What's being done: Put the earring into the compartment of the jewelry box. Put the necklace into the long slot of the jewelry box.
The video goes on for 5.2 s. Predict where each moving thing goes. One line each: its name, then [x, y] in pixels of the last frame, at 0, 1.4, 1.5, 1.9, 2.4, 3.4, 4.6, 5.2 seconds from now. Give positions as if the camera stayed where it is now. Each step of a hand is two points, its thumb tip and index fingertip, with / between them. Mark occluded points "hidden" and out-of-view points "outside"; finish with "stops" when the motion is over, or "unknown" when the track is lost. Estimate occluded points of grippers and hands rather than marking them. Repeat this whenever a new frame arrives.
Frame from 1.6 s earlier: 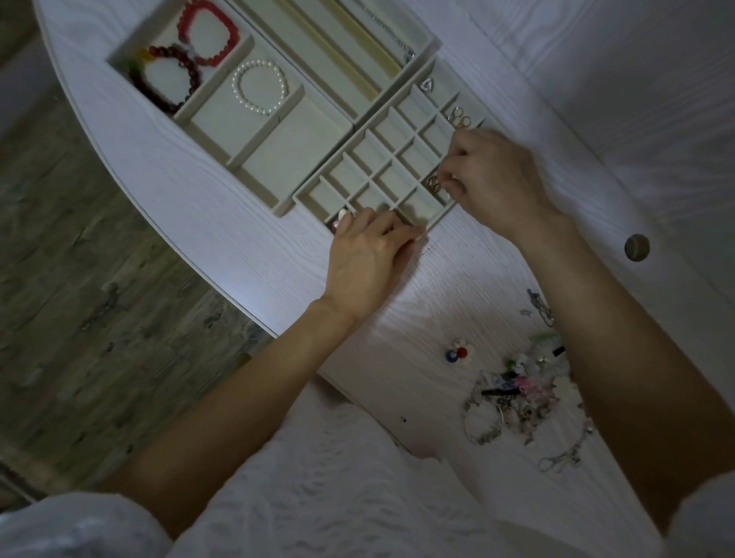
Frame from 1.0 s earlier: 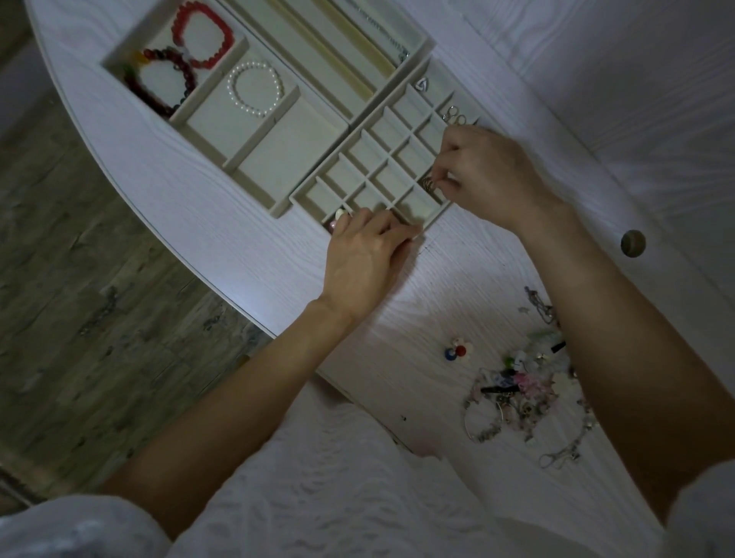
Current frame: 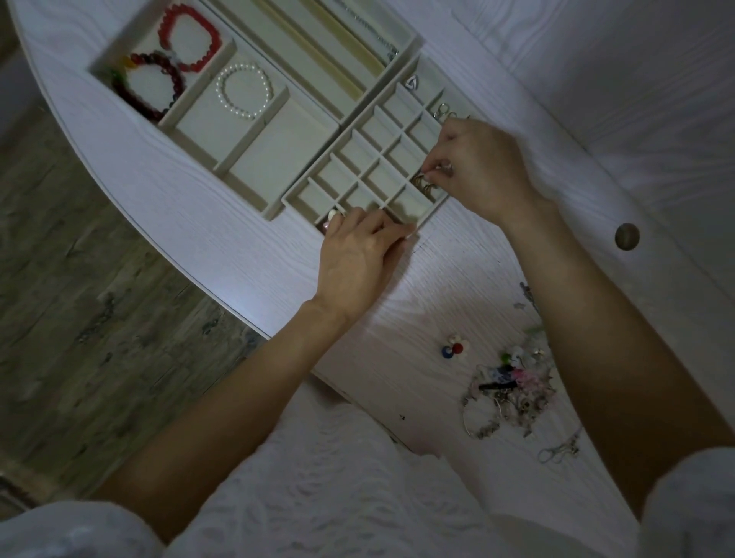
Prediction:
silver chain necklace with dark ends: [527, 293] [536, 310] [563, 323] [630, 347] [569, 338] [581, 322] [284, 21] outside
left hand: [404, 235]/[406, 227] [402, 237]/[402, 219] [424, 245]/[429, 212] [536, 326]/[549, 326] [487, 306]/[492, 296] [556, 250]/[558, 242] [229, 22]/[240, 14] outside
right hand: [424, 167]/[424, 160] [508, 288]/[508, 290] [534, 290]/[533, 293] [637, 312]/[645, 321] [591, 332]/[585, 318] [550, 280]/[545, 285] [429, 65]/[416, 59] [361, 24]/[360, 23]

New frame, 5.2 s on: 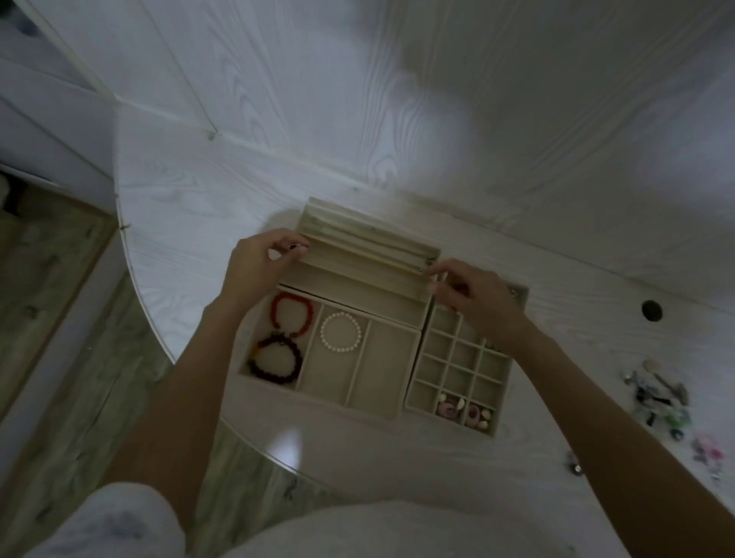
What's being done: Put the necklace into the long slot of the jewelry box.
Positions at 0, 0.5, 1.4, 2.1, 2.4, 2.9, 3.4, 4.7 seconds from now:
silver chain necklace with pendant: [664, 383] [664, 383] [664, 383] [664, 383] [664, 383] [664, 383] [664, 383] outside
left hand: [305, 248]/[307, 247] [308, 256]/[304, 252] [294, 253]/[297, 247] [293, 254]/[294, 246] [298, 244]/[296, 242] [419, 332]/[417, 323] [597, 461]/[586, 422] outside
right hand: [429, 282]/[424, 277] [424, 275]/[426, 274] [430, 315]/[427, 306] [429, 306]/[427, 301] [421, 293]/[423, 293] [517, 354]/[515, 352] [621, 473]/[626, 449] outside

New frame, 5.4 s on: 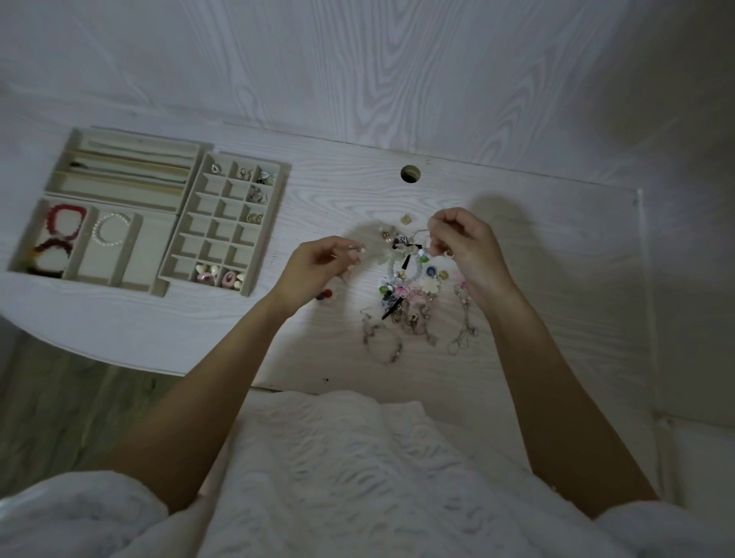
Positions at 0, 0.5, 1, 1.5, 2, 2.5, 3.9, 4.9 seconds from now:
silver chain necklace with pendant: [413, 236] [366, 260] [367, 276] [363, 269] [367, 274] [362, 262] [385, 267] [348, 242]
pale green earring: [358, 252] [318, 252] hidden hidden hidden [332, 277] hidden hidden
left hand: [356, 254]/[362, 250] [320, 259]/[319, 252] [334, 265]/[342, 268] [340, 297]/[342, 296] [348, 287]/[350, 288] [350, 279]/[353, 286] [332, 261]/[334, 254] [342, 222]/[342, 229]
right hand: [429, 225]/[429, 228] [407, 261]/[403, 255] [396, 261]/[391, 264] [398, 242]/[391, 245] [394, 230]/[387, 238] [388, 229]/[384, 238] [393, 249]/[389, 248] [355, 267]/[342, 264]

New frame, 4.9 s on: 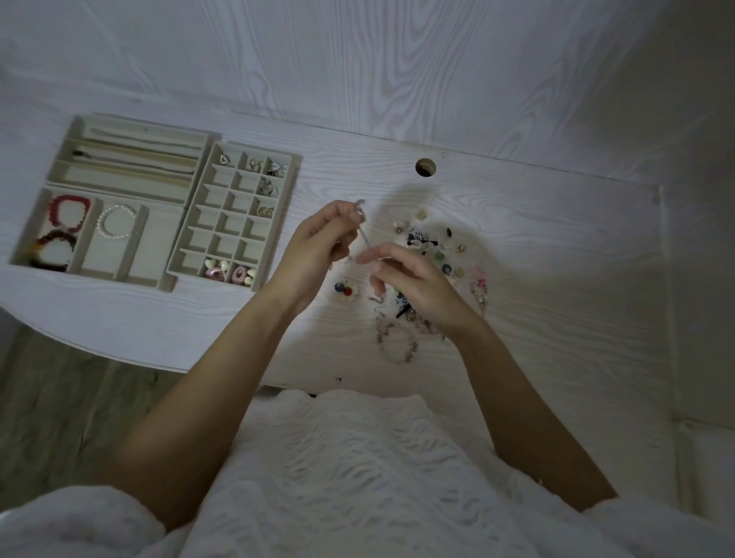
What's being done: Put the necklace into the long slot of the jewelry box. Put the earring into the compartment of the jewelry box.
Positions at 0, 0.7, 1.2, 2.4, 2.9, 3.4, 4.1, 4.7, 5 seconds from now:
silver chain necklace with pendant: [365, 239] [223, 243] [111, 151] [133, 166] [134, 167] [135, 167] [126, 160] stops
left hand: [361, 219]/[363, 227] [146, 247]/[149, 246] [44, 151]/[41, 141] [75, 166]/[75, 160] [75, 161]/[76, 162] [81, 157]/[82, 156] [77, 145]/[80, 147] [233, 261]/[228, 242] [266, 276]/[263, 253]
right hand: [373, 266]/[359, 263] [304, 239]/[294, 239] [188, 161]/[178, 149] [194, 186]/[188, 183] [214, 195]/[199, 190] [208, 192]/[195, 187] [157, 149]/[179, 162] [346, 264]/[351, 250] [357, 259]/[350, 251]

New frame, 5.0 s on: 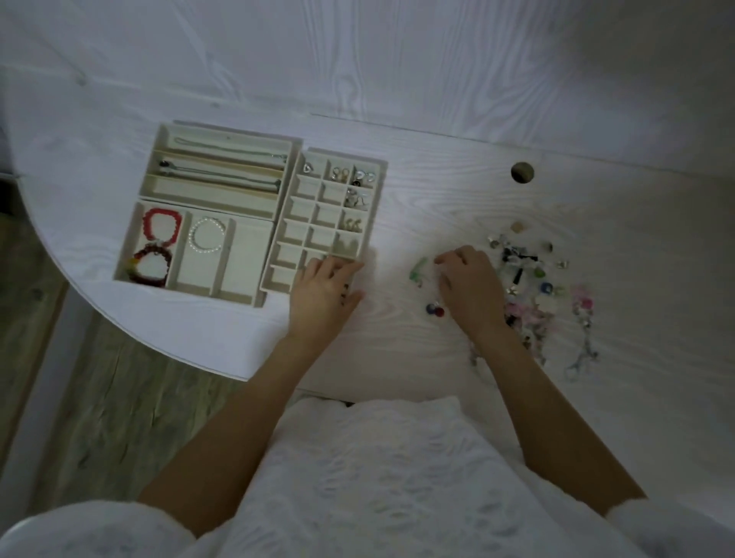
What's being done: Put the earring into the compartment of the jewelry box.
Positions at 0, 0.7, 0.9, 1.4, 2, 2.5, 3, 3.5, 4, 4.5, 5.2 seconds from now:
pale green earring: [418, 272] [374, 241] [346, 239] stops
pale green earring: hidden [499, 273] [499, 273] [499, 273] [499, 273] [499, 273] [472, 268] [443, 262] [414, 256] [345, 239] [347, 241]
left hand: [358, 293]/[353, 269] [347, 272]/[355, 259] [345, 271]/[353, 256] [322, 248]/[320, 241] [324, 248]/[326, 245] [327, 253]/[333, 247] [357, 277]/[347, 255] [351, 284]/[347, 260] [354, 277]/[348, 260] [317, 269]/[321, 255] [324, 245]/[327, 244]
right hand: [449, 275]/[441, 266] [378, 240]/[377, 235] [358, 237]/[356, 232] [365, 227]/[360, 224] [353, 233]/[360, 237] [360, 241]/[363, 241] [477, 262]/[474, 256] [506, 254]/[512, 259] [413, 252]/[411, 256] [349, 241]/[329, 227] [358, 242]/[363, 246]

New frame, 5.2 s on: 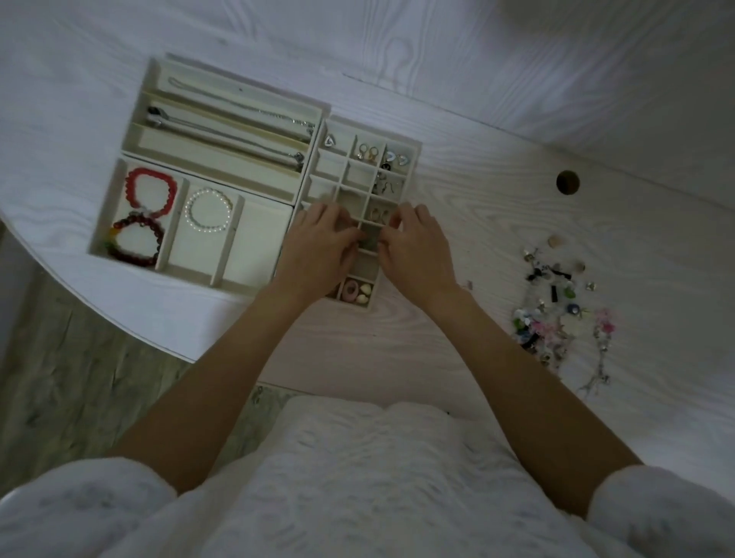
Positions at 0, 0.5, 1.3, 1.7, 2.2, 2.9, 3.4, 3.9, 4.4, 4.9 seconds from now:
green bead flower earring: [520, 321] [520, 321] [520, 321] hidden hidden [346, 261] [332, 258] stops
left hand: [353, 242]/[352, 238] [349, 242]/[353, 239] [350, 257]/[357, 238] [378, 302]/[378, 270] [364, 303]/[375, 273] [313, 288]/[305, 269] [312, 273]/[312, 253] [312, 265]/[316, 247] [315, 262]/[323, 251] [332, 259]/[332, 250]
right hand: [389, 241]/[393, 246] [388, 243]/[391, 241] [384, 262]/[379, 240] [519, 320]/[517, 305] [531, 315]/[523, 299] [346, 261]/[340, 251] [347, 258]/[350, 255] [345, 246]/[342, 249] stops

